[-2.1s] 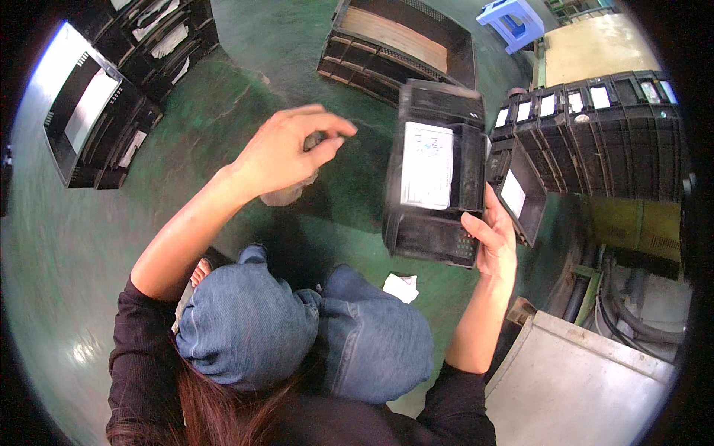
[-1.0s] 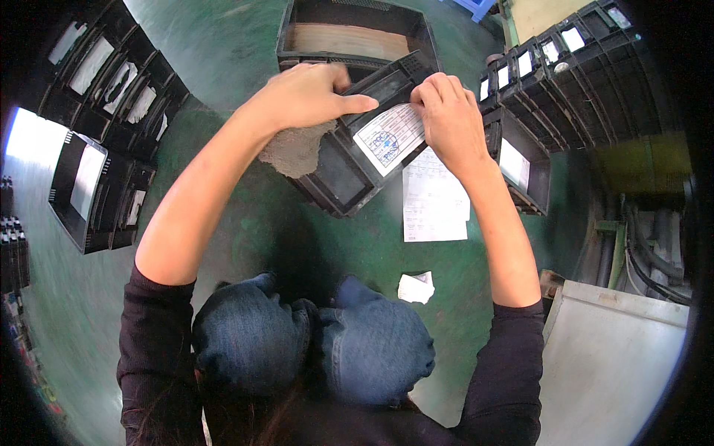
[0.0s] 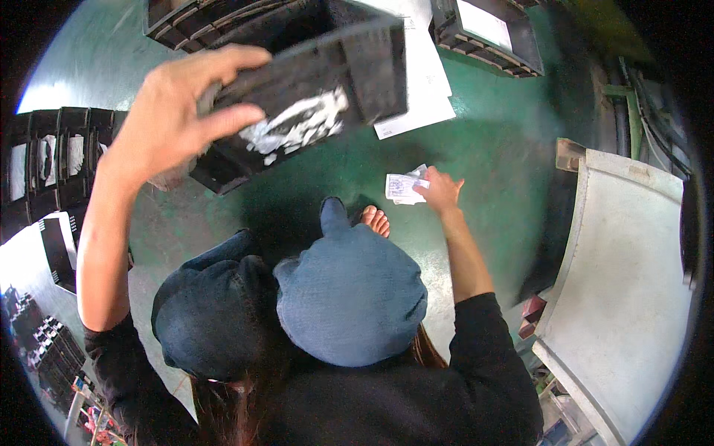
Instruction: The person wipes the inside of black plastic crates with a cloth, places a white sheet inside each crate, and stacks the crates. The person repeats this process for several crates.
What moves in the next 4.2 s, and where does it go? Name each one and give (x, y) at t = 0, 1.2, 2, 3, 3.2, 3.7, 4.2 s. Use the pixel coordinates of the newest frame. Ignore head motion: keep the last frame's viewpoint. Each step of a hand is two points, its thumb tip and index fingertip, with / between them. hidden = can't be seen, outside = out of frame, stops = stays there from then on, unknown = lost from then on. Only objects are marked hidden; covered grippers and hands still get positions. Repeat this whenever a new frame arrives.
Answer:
black plastic crate: (307, 95) (196, 158) (188, 149) (192, 149) (194, 146) (202, 151) (269, 105)
gray-brown cloth: (173, 176) (148, 200) (136, 213) (161, 198) (165, 198) (135, 210) (212, 151)
white printed label: hidden (219, 133) (188, 143) (184, 137) (186, 104) (459, 149) (401, 190)
left hand: (242, 116)/(248, 61) (166, 207)/(172, 190) (142, 118)/(160, 118) (155, 115)/(183, 100) (157, 113)/(186, 99) (147, 114)/(157, 108) (249, 51)/(254, 53)
right hand: (417, 189)/(430, 175) (257, 222)/(217, 201) (201, 132)/(189, 121) (245, 133)/(221, 124) (254, 81)/(237, 67) (456, 165)/(460, 164) (360, 193)/(356, 163)

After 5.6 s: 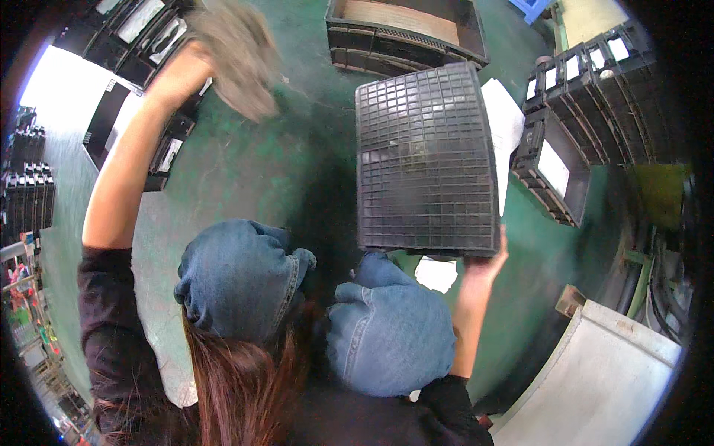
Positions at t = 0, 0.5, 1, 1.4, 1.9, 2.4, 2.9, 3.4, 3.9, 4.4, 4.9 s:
black plastic crate: (427, 159) (376, 151) (366, 160) (368, 150) (364, 131) (370, 130) (372, 128) (374, 124) (375, 130) stops
gray-brown cloth: (236, 58) (214, 83) (373, 150) (332, 122) (342, 113) (428, 130) (346, 116) (345, 148) (363, 154) (412, 175) (340, 163)
left hand: (217, 45)/(222, 37) (202, 29)/(205, 26) (327, 95)/(310, 80) (308, 121)/(301, 102) (309, 121)/(299, 98) (314, 118)/(307, 96) (313, 112)/(305, 93) (313, 113)/(306, 93) (317, 117)/(309, 94) (320, 120)/(313, 90) (319, 122)/(316, 90)
right hand: (505, 226)/(487, 215) (393, 232)/(408, 225) (399, 201)/(402, 185) (333, 140)/(335, 134) (326, 127)/(327, 113) (426, 145)/(432, 131) (330, 152)/(329, 137) (352, 162)/(341, 159) (384, 161)/(376, 151) (423, 206)/(418, 204) (354, 190)/(351, 184)

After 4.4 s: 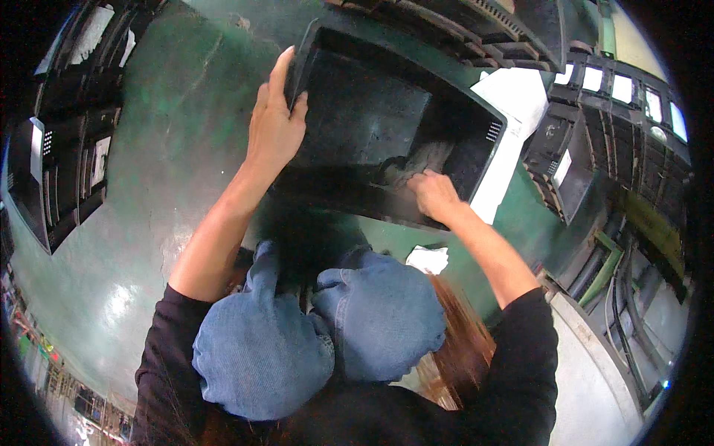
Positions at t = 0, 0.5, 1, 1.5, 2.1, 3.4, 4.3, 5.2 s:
black plastic crate: (385, 126) (387, 124) (394, 130) (397, 128) (392, 138) (388, 139) (384, 142) (380, 149)
gray-brown cloth: (418, 165) (325, 141) (411, 113) (388, 91) (400, 119) (319, 177) (369, 203) (399, 188)
left hand: (303, 94)/(292, 49) (299, 95)/(298, 47) (305, 97)/(299, 49) (303, 92)/(302, 42) (307, 93)/(312, 46) (310, 88)/(315, 44) (314, 88)/(321, 44) (311, 157)/(282, 114)
right hand: (423, 195)/(418, 191) (342, 170)/(337, 160) (403, 124)/(411, 115) (362, 96)/(361, 82) (408, 116)/(409, 111) (347, 194)/(339, 180) (389, 221)/(384, 212) (408, 200)/(408, 191)

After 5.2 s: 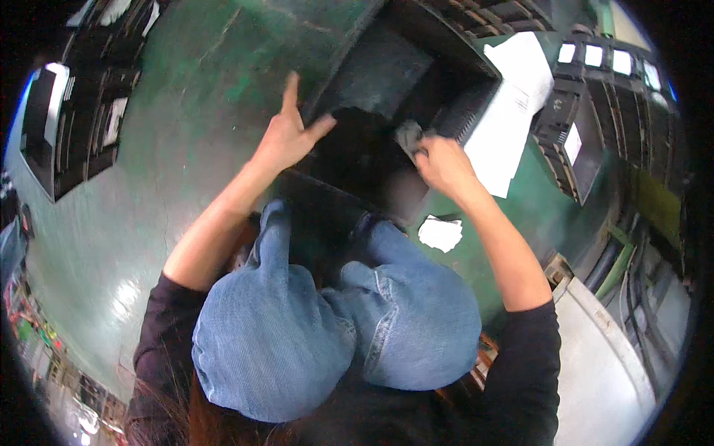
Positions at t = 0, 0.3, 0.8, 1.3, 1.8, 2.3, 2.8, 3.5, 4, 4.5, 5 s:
black plastic crate: (390, 106) (405, 110) (406, 109) (389, 90) (395, 100) (401, 112) (406, 123) (407, 122) (409, 131) (409, 131) (390, 113)
gray-brown cloth: (411, 138) (388, 166) (334, 155) (389, 102) (329, 134) (325, 153) (463, 145) (415, 93) (414, 188) (341, 131) (384, 142)
left hand: (323, 103)/(296, 65) (333, 112)/(327, 71) (336, 106)/(324, 76) (315, 72)/(255, 33) (305, 96)/(285, 59) (308, 99)/(297, 55) (322, 100)/(319, 51) (322, 100)/(323, 53) (330, 104)/(334, 57) (328, 100)/(338, 53) (296, 88)/(290, 38)
right hand: (421, 155)/(420, 150) (353, 171)/(353, 173) (350, 181)/(349, 173) (419, 112)/(415, 102) (313, 156)/(316, 155) (344, 164)/(345, 163) (454, 168)/(458, 164) (426, 112)/(427, 106) (428, 202)/(428, 196) (338, 143)/(332, 127) (397, 150)/(397, 139)

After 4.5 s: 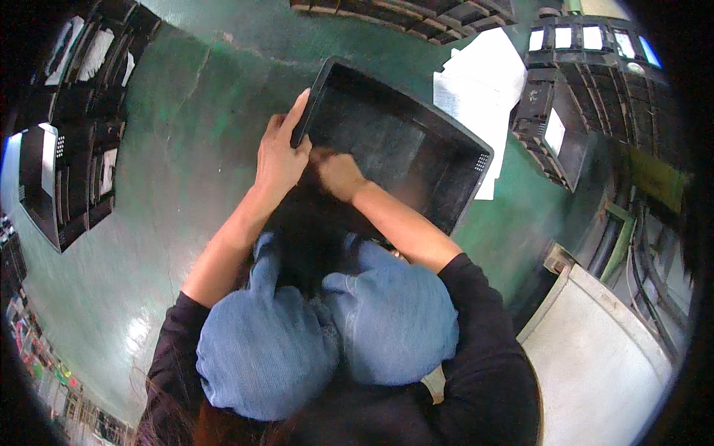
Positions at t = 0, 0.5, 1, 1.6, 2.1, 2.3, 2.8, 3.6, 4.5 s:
black plastic crate: (385, 156) (364, 141) (377, 144) (351, 133) (351, 133) (351, 133) (346, 127) (37, 196) (17, 198)
gray-brown cloth: (321, 163) (369, 173) (303, 165) (242, 202) (187, 234) (218, 213) (432, 235) (398, 187) (422, 240)
white paper sheet: (474, 123) (474, 123) (457, 144) (440, 122) (342, 132) (338, 128) (339, 130) (27, 203) hidden
left hand: (303, 138)/(304, 92) (271, 131)/(257, 84) (281, 133)/(288, 115) (224, 177)/(232, 158) (168, 217)/(177, 196) (199, 198)/(208, 172) (288, 161)/(265, 130) (40, 263)/(41, 261) unknown
right hand: (321, 175)/(312, 160) (377, 175)/(375, 165) (502, 168)/(507, 173) (346, 150)/(355, 139) (318, 154)/(328, 105) (312, 151)/(322, 101) (464, 208)/(418, 180) (423, 148)/(394, 147) (470, 193)/(480, 184)

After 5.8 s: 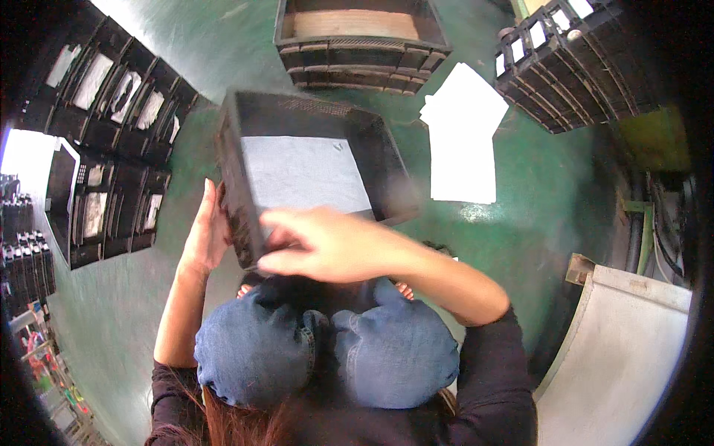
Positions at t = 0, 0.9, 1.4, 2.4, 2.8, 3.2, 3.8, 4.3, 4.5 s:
black plastic crate: (312, 178) (316, 206) (317, 209) (319, 203) (318, 206) (321, 203) (324, 203) (301, 126) (335, 32)
white paper sheet: (307, 176) (310, 201) (306, 222) (308, 203) (293, 169) (453, 110) (431, 166) stops
left hand: (206, 184)/(238, 178) (230, 216)/(214, 205) (230, 217)/(215, 206) (231, 213)/(216, 202) (232, 212)/(212, 195) (234, 217)/(215, 196) (235, 217)/(214, 200) (179, 149)/(178, 138) (221, 4)/(209, 17)
right hand: (274, 271)/(265, 234) (330, 178)/(322, 158) (326, 186)/(324, 182) (338, 205)/(334, 162) (360, 177)/(338, 159) (466, 127)/(472, 117) (335, 226)/(327, 204) (490, 168)/(479, 134) (463, 54)/(473, 38)

